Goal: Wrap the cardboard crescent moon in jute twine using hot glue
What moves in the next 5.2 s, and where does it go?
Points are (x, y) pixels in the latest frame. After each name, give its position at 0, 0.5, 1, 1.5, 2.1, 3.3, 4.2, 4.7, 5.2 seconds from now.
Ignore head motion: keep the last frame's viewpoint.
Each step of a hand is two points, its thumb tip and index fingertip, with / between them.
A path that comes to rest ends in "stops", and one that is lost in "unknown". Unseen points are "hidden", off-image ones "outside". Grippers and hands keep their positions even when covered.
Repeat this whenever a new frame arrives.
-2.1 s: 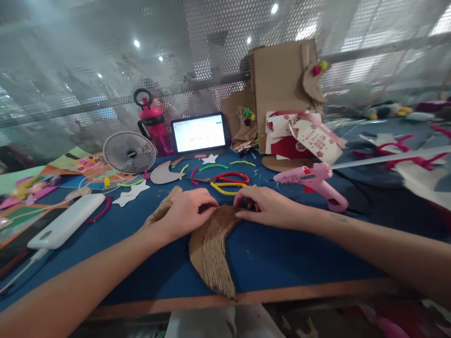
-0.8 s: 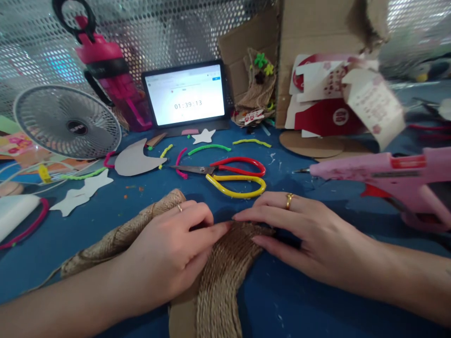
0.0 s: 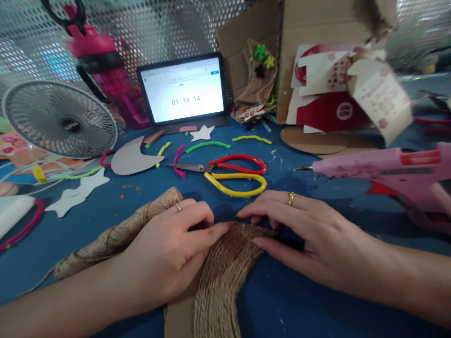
twine-covered cardboard crescent moon: (213, 281) (213, 281) (215, 281) (215, 280) (213, 290) (215, 297) (221, 298) (220, 303) (213, 308)
pink hot glue gun: (407, 172) (407, 172) (407, 172) (407, 172) (407, 172) (407, 172) (407, 172) (407, 172) (417, 166)
left hand: (213, 234)/(232, 232) (213, 233)/(230, 235) (212, 234)/(230, 235) (231, 289)/(235, 237) (213, 292)/(228, 255) (218, 299)/(231, 253) (225, 318)/(229, 256) (218, 311)/(232, 262) (223, 317)/(229, 261)
right hand: (260, 233)/(243, 216) (259, 233)/(236, 222) (259, 233)/(234, 226) (261, 235)/(236, 227) (266, 253)/(245, 242) (270, 259)/(250, 246) (276, 245)/(270, 240) (450, 222)/outside (391, 186)/(379, 205)

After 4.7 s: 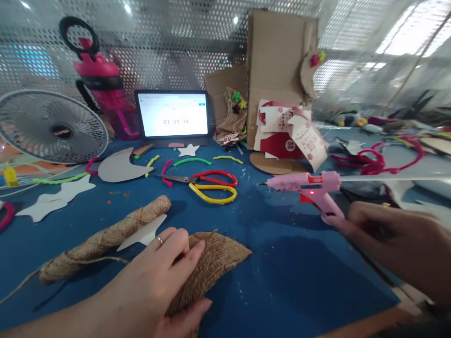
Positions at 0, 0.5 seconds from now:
right hand: (331, 217)/(361, 233) (304, 196)/(302, 208)

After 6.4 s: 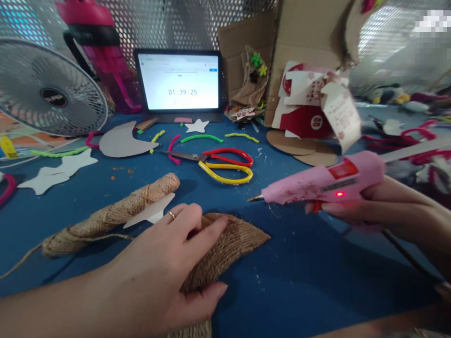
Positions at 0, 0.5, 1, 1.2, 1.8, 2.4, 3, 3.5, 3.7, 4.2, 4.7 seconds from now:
pink hot glue gun: (325, 188) (335, 185) stops
left hand: (213, 270)/(229, 218) (211, 271)/(228, 217) (212, 271)/(227, 218) (213, 268)/(226, 220) (213, 270)/(223, 230) (214, 274)/(226, 226) (214, 272)/(222, 231) (215, 272)/(222, 231) (216, 271)/(220, 235) (215, 271)/(221, 236) (215, 269)/(221, 227)

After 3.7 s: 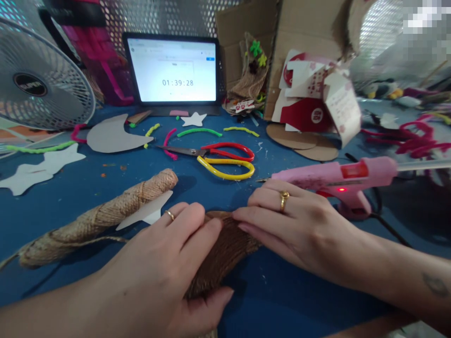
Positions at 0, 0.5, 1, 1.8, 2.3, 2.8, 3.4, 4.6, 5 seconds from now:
twine-covered cardboard crescent moon: (212, 268) (212, 268) (210, 268) (210, 269) (209, 271) (207, 273) (208, 271) (200, 278) (197, 280)
left hand: (220, 274)/(223, 234) (219, 274)/(224, 236) (220, 272)/(224, 226) (219, 271)/(217, 238) (220, 274)/(217, 239) (222, 276)/(218, 237) (220, 277)/(210, 242) (213, 287)/(211, 240) (211, 291)/(212, 238)
right hand: (249, 220)/(235, 217) (250, 222)/(232, 219) (251, 225)/(232, 223) (248, 227)/(234, 219) (249, 230)/(233, 222) (248, 230)/(229, 221) (249, 225)/(239, 217) (239, 245)/(226, 224) (240, 242)/(219, 227)

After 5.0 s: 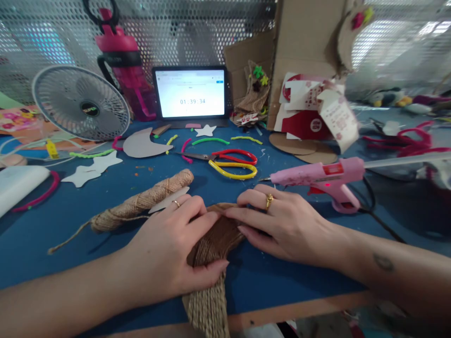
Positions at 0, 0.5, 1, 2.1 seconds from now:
twine-covered cardboard crescent moon: (211, 250) (206, 257) stops
left hand: (221, 257)/(221, 220) (201, 216)/(208, 218) (197, 211)/(200, 216) (205, 208)/(216, 206)

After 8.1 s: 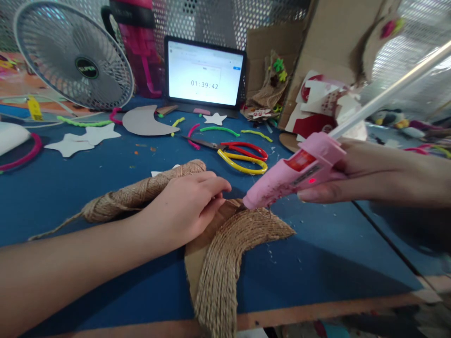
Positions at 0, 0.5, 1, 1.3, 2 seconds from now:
twine-covered cardboard crescent moon: (217, 255) (218, 254) (221, 253) (223, 253) (226, 259)
pink hot glue gun: hidden (324, 170) (333, 157) (303, 155) (284, 176)
left hand: (221, 195)/(231, 193) (221, 196)/(231, 196) (226, 207)/(229, 213) (225, 217)/(232, 218) (215, 232)/(225, 233)

